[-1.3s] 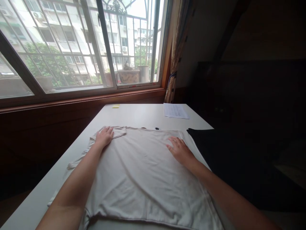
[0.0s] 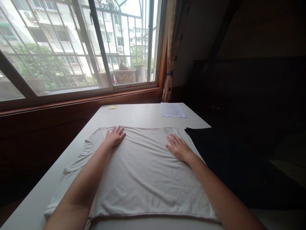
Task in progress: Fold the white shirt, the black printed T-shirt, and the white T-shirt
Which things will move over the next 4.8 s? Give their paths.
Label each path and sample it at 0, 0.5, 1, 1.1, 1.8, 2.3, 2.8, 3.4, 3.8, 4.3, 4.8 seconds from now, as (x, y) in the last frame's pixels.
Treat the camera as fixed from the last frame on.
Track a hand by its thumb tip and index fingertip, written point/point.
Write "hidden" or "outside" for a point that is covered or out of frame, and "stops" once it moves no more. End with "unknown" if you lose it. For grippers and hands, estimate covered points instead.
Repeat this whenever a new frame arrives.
white T-shirt: (139, 169) (138, 168) (131, 171) (132, 165) (132, 173) (136, 169) (138, 171) stops
left hand: (125, 134)/(124, 128) (108, 141)/(110, 133) (74, 161)/(78, 151) (74, 161)/(78, 152) (73, 161)/(76, 152) (50, 212)/(66, 199) (62, 218)/(70, 199) (65, 200)/(70, 199) (73, 184)/(72, 188) (67, 196)/(72, 182) (70, 192)/(75, 176)
right hand: (167, 146)/(168, 137) (167, 146)/(167, 137) (151, 159)/(146, 150) (124, 198)/(120, 186) outside (89, 195)/(96, 194) (88, 200)/(95, 198) (88, 199)/(97, 197) (91, 206)/(94, 184) (102, 197)/(100, 181) (106, 192)/(102, 178)

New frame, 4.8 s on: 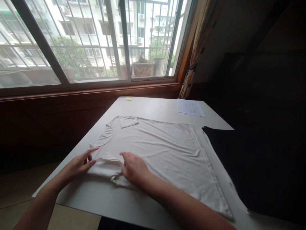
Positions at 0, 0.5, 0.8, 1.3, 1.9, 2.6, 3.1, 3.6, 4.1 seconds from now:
left hand: (96, 160)/(99, 150) (105, 157)/(108, 147) (111, 145)/(111, 137) (84, 170)/(87, 160) (84, 166)/(87, 160) (115, 158)/(119, 147) (114, 160)/(119, 149) (105, 161)/(110, 148) (80, 181)/(87, 172)
right hand: (124, 166)/(120, 155) (114, 177)/(115, 175) (112, 186)/(112, 181) (111, 189)/(114, 184) (112, 197)/(112, 194) (149, 194)/(144, 174) (170, 206)/(160, 187) (203, 214)/(190, 194) (229, 214)/(224, 212)

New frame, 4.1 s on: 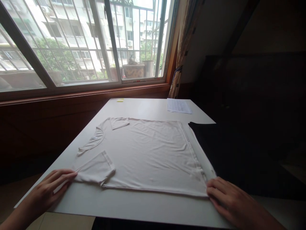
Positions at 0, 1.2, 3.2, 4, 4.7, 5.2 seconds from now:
white T-shirt: (142, 155) (141, 155) (142, 159) (143, 145) (146, 145) (146, 144)
left hand: (70, 185)/(77, 176) (67, 179)/(75, 173) unknown
right hand: (210, 197)/(207, 196) (217, 191)/(210, 185) (236, 159)/(234, 157) (185, 130)/(186, 128) (187, 128)/(188, 126) (185, 127)/(185, 126)

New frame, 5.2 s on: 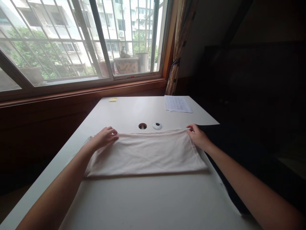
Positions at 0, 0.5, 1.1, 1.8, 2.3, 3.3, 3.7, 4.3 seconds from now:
white T-shirt: (143, 153) (143, 152) (141, 153) (139, 181) (137, 177) (130, 176) (132, 180) (135, 178)
left hand: (117, 136)/(116, 136) (115, 134)/(113, 135) (115, 136)/(115, 136) (114, 153)/(111, 152) (112, 148)/(108, 150) (88, 213)/(101, 195) (79, 206)/(92, 191) (137, 174)/(141, 158)
right hand: (187, 131)/(187, 129) (187, 128)/(187, 126) (180, 135)/(183, 128) (187, 155)/(189, 153) (187, 146)/(191, 150) (217, 201)/(211, 204) (229, 206)/(218, 206) (149, 188)/(146, 167)

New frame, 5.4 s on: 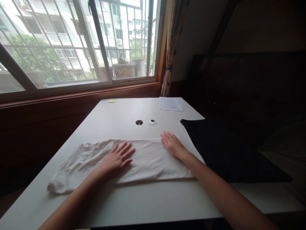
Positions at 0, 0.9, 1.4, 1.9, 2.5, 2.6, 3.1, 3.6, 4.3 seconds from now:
left hand: (131, 161)/(135, 149) (88, 146)/(88, 143) (81, 142)/(80, 142) (77, 140)/(77, 138) (116, 153)/(119, 143) (113, 150)/(115, 140) (110, 146)/(111, 137) unknown

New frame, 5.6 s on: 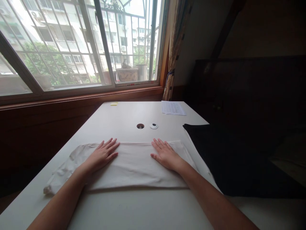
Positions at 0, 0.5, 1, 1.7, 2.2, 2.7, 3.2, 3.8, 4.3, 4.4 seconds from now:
left hand: (117, 154)/(120, 143) (116, 152)/(116, 141) (112, 151)/(113, 140) (109, 148)/(109, 140) (109, 148)/(109, 140) (95, 148)/(94, 139) (77, 157)/(72, 148) (61, 160)/(58, 151) (79, 131)/(81, 118) (100, 128)/(105, 115)
right hand: (151, 154)/(151, 143) (153, 153)/(155, 142) (153, 152)/(155, 142) (153, 152)/(155, 142) (154, 152)/(155, 142) (154, 153)/(155, 142) (154, 152)/(155, 142) (162, 150)/(160, 141) (160, 147)/(156, 148) (159, 146)/(155, 149)

